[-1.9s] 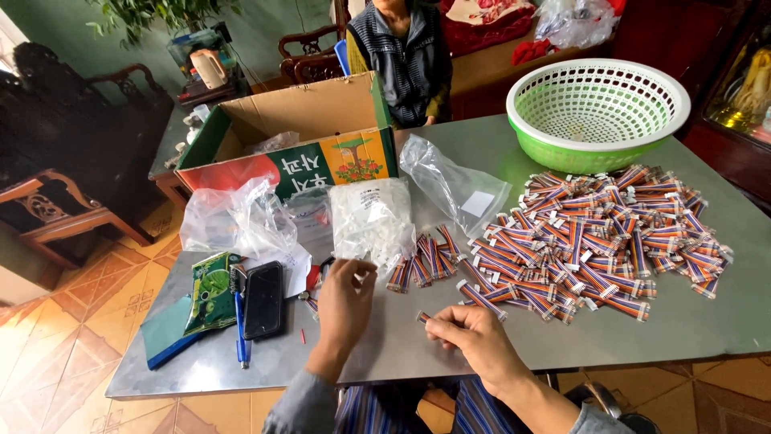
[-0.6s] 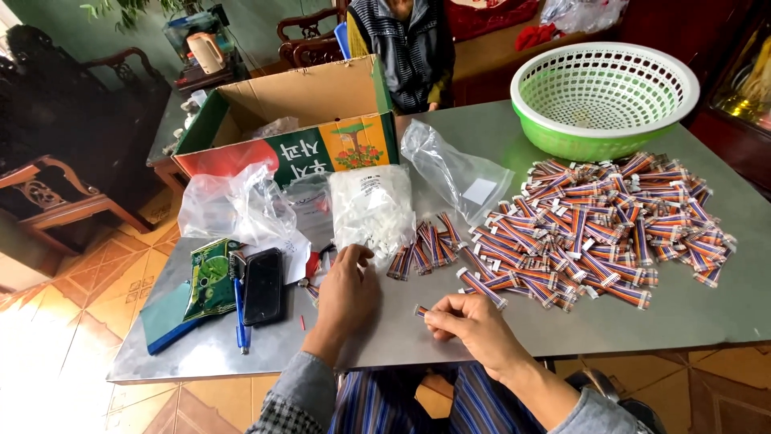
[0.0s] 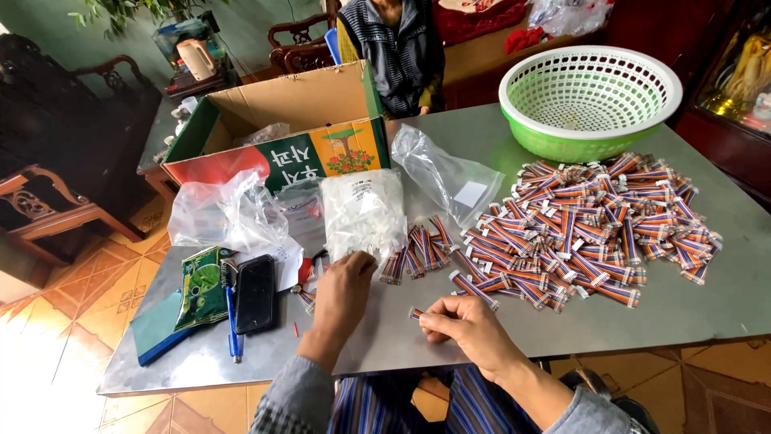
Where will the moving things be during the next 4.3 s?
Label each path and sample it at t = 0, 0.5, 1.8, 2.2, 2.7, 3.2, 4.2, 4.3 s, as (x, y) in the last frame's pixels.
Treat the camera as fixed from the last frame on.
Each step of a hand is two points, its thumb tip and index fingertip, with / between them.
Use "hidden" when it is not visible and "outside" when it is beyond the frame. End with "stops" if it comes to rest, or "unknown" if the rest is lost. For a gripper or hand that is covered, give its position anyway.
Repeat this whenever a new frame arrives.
multicolored ribbon wire: (419, 315) (420, 313) (419, 329) stops
small white plastic connector: hidden (379, 286) (403, 323) (403, 326) (409, 329) stops
left hand: (373, 264)/(370, 271) (374, 298)/(377, 295) (397, 322)/(404, 313) (397, 323)/(407, 316) (403, 330)/(411, 318) stops
right hand: (421, 318)/(424, 329) (422, 317)/(419, 325) (414, 329)/(415, 340) (415, 328)/(418, 341) (420, 331)/(427, 347) (419, 330)/(425, 343) (416, 336)/(425, 350) (413, 336)/(424, 351)

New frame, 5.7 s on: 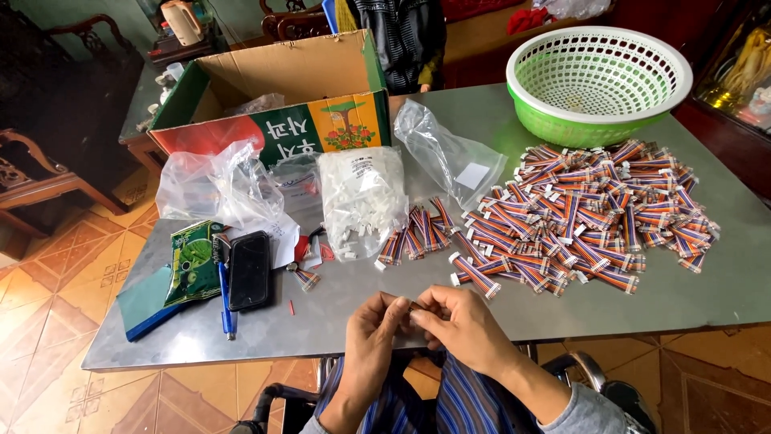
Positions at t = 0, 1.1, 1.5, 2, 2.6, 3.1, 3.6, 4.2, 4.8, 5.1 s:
multicolored ribbon wire: (413, 309) (443, 296) (440, 296) (437, 295) hidden hidden hidden hidden (464, 280) (464, 280)
small white plastic connector: hidden (431, 290) (429, 290) (422, 288) hidden hidden hidden (453, 280) stops
multicolored ribbon wire: hidden hidden hidden (403, 279) (415, 289) (430, 287) (424, 284) (423, 312) (418, 344) (419, 344)
left hand: (404, 298)/(405, 321) (395, 256)/(385, 252) (394, 237)/(384, 246) (400, 291)/(394, 279) (414, 298)/(414, 310) (430, 316)/(414, 311) (421, 312)/(423, 316) (425, 340)/(422, 344) (412, 316)/(410, 324) (413, 315)/(412, 326)
right hand: (412, 313)/(416, 323) (434, 297)/(444, 311) (432, 298)/(442, 312) (428, 298)/(432, 307) (420, 312)/(428, 329) (424, 297)/(425, 295) (418, 308)/(417, 310) (414, 310)/(420, 320) (406, 329)/(420, 340) (407, 328)/(419, 340)

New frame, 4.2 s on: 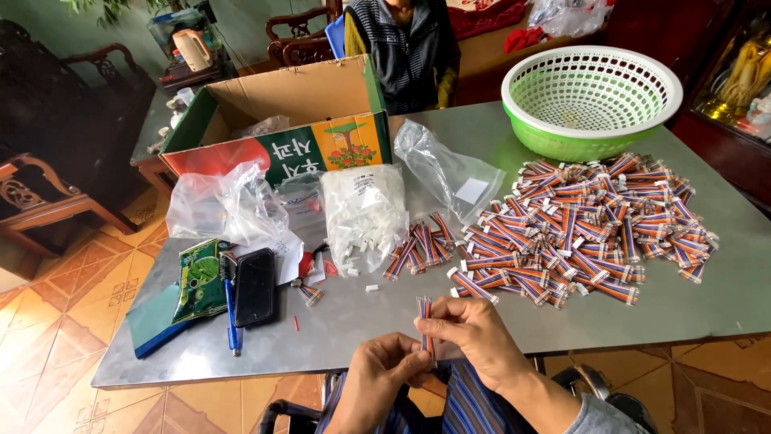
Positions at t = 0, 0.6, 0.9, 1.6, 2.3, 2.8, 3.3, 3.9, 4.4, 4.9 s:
multicolored ribbon wire: (425, 325) (421, 357) (422, 357) (415, 321) (438, 303) (432, 316) (433, 319) (427, 321) stops
small white plastic connector: (372, 288) (372, 288) (372, 288) (372, 288) (394, 301) (410, 310) (414, 315) stops
left hand: (428, 353)/(425, 357) (415, 329)/(413, 338) (415, 328)/(415, 339) (408, 313)/(406, 327) (373, 296)/(376, 294) (405, 311)/(409, 301) (409, 312)/(416, 306) (409, 316)/(416, 310) stops
right hand: (417, 323)/(422, 333) (409, 342)/(423, 353) (410, 341)/(422, 354) (413, 326)/(412, 337) (440, 304)/(452, 320) (430, 317)/(431, 329) (429, 320)/(434, 333) (429, 321)/(439, 337) (432, 326)/(443, 342) (427, 317)/(434, 332)

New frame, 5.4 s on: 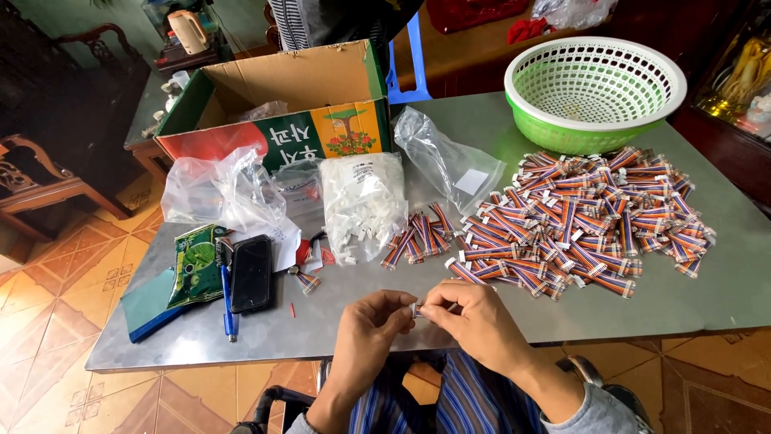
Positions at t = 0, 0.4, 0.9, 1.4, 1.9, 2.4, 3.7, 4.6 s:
multicolored ribbon wire: (423, 309) (434, 313) (430, 310) (415, 310) hidden hidden (455, 276) (471, 279)
small white plastic connector: (413, 309) (415, 310) (413, 309) hidden hidden hidden (442, 272) (445, 272)
multicolored ribbon wire: hidden hidden hidden hidden hidden hidden (398, 251) (419, 290)
left hand: (409, 309)/(417, 306) (411, 309)/(417, 303) (411, 307)/(416, 301) (404, 302)/(410, 317) (404, 298)/(406, 319) (408, 298)/(408, 318) (392, 272)/(393, 255) (418, 296)/(421, 311)
right hand: (422, 309)/(429, 321) (423, 317)/(430, 330) (420, 316)/(427, 328) (414, 311)/(418, 322) (412, 311)/(422, 322) (412, 310)/(418, 325) (444, 284)/(455, 306) (425, 305)/(434, 324)

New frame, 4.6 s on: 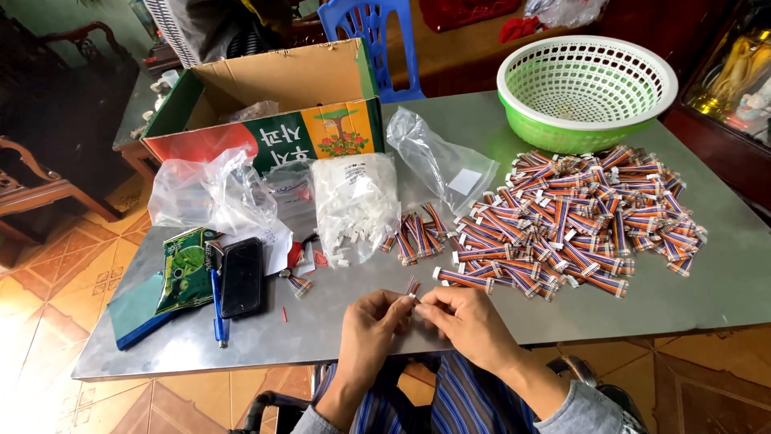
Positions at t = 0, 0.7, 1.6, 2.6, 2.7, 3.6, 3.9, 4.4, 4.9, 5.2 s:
multicolored ribbon wire: (412, 292) (418, 287) (417, 327) (435, 346) (417, 316) (415, 301) (424, 298) (426, 304) (433, 307) (423, 308)
small white plastic connector: hidden hidden hidden hidden hidden hidden (393, 289) (407, 298) (411, 302) (412, 306)
left hand: (411, 298)/(413, 313) (418, 311)/(394, 305) (403, 318)/(401, 303) (419, 315)/(413, 325) (411, 305)/(407, 316) (344, 263)/(343, 261) (390, 294)/(396, 285) (400, 297)/(409, 287) (404, 300)/(412, 292) (408, 306)/(415, 296)
right hand: (417, 308)/(427, 327) (413, 310)/(415, 321) (407, 318)/(420, 334) (413, 334)/(441, 342) (412, 321)/(428, 337) (417, 305)/(419, 317) (421, 299)/(423, 313) (421, 304)/(424, 320) (426, 305)/(431, 320) (426, 307)/(434, 326)

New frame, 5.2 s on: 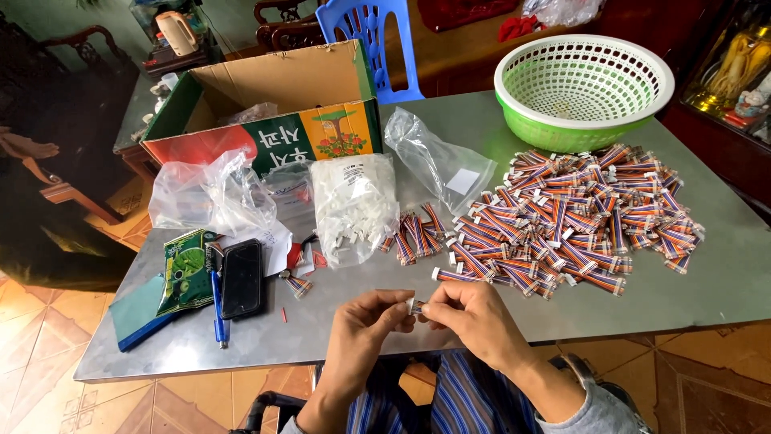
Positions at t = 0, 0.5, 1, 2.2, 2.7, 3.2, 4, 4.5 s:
multicolored ribbon wire: (422, 307) (421, 308) (418, 309) (408, 310) hidden hidden (453, 277) (455, 277)
small white plastic connector: (411, 306) (410, 306) (409, 307) hidden hidden hidden (442, 275) (443, 275)
left hand: (406, 306)/(414, 296) (406, 308)/(413, 298) (405, 309)/(413, 301) (400, 304)/(406, 316) (395, 302)/(399, 319) (398, 303)/(402, 318) (408, 254)/(393, 256) (385, 227)/(385, 243)
right hand: (424, 307)/(432, 326) (421, 305)/(432, 324) (416, 308)/(422, 325) (410, 310)/(412, 325) (404, 310)/(409, 324) (402, 314)/(410, 330) (446, 278)/(456, 294) (445, 277)/(452, 295)

